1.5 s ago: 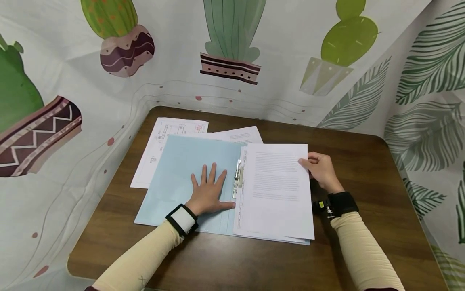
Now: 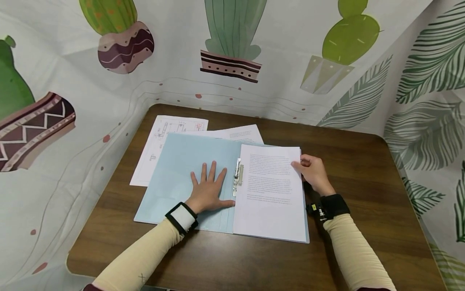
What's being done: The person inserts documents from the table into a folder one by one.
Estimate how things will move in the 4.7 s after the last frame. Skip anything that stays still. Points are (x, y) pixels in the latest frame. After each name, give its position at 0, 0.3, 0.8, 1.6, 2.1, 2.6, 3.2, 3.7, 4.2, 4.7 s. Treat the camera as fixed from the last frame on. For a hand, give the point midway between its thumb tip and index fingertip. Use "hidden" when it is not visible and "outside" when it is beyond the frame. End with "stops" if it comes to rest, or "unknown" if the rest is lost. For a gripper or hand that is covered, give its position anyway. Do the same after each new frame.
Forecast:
technical drawing sheet with red stamp: (161, 141) (161, 141) (161, 141) (161, 141) (161, 141) (161, 141) (171, 135) stops
right hand: (290, 162) (289, 162) (289, 162) (292, 160) (297, 159) (300, 163) stops

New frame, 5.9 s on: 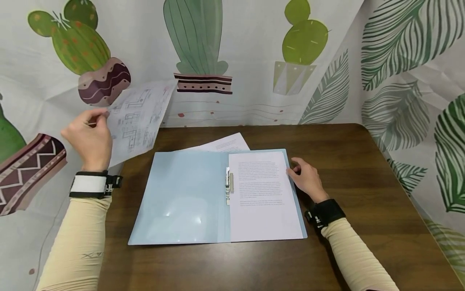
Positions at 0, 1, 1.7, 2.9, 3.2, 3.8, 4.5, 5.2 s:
technical drawing sheet with red stamp: (137, 123) (236, 134) (253, 153) (271, 174) (269, 178) (267, 185) (263, 190) (261, 192)
left hand: (101, 110) (200, 124) (218, 140) (220, 187) (219, 190) (218, 192) unknown
right hand: (287, 164) (275, 141) (277, 152) (291, 170) (290, 173) (287, 180) (283, 184) (282, 186)

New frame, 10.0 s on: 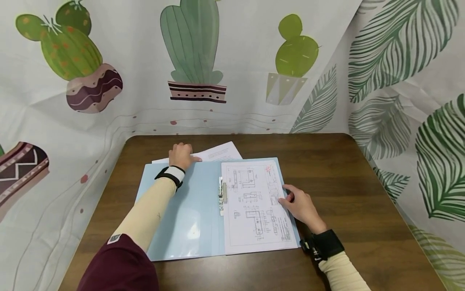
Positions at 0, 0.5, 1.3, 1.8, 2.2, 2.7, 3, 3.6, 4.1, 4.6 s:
text sheet with red marks: (164, 161) (164, 159) (182, 154) (176, 146) (173, 139) (156, 135) (154, 136) (149, 144) (149, 147) (148, 147)
light blue folder with metal clip: (213, 208) (213, 208) (213, 208) (214, 202) (214, 200) (214, 196) (215, 193) (215, 199) stops
left hand: (193, 158) (191, 157) (188, 147) (181, 134) (177, 127) (169, 124) (165, 124) (158, 136) stops

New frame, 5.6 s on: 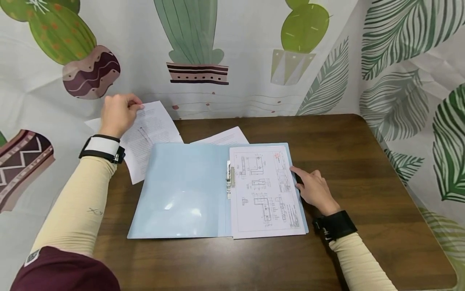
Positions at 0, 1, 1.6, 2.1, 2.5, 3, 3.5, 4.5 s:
text sheet with red marks: (141, 137) (154, 99) (195, 117) (220, 149) (235, 164) (241, 173) (253, 173) (277, 180)
left hand: (139, 104) (129, 62) (167, 73) (214, 98) (237, 113) (244, 121) (243, 112) (215, 166)
right hand: (291, 175) (296, 166) (296, 144) (275, 142) (263, 153) (263, 161) (274, 159) (296, 168)

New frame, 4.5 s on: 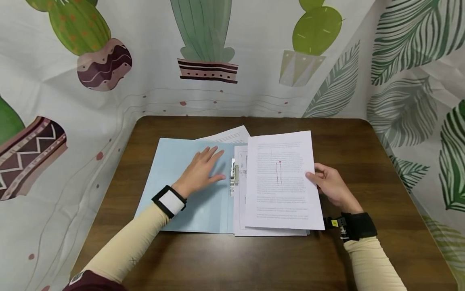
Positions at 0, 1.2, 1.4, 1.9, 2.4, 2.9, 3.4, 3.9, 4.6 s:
text sheet with red marks: (282, 180) (267, 189) stops
left hand: (221, 164) (219, 177) (220, 178) (218, 183) (219, 183) (220, 186) stops
right hand: (301, 169) (284, 176) (284, 177) (289, 175) (287, 175) (269, 176) (267, 180) (261, 140) (238, 134)

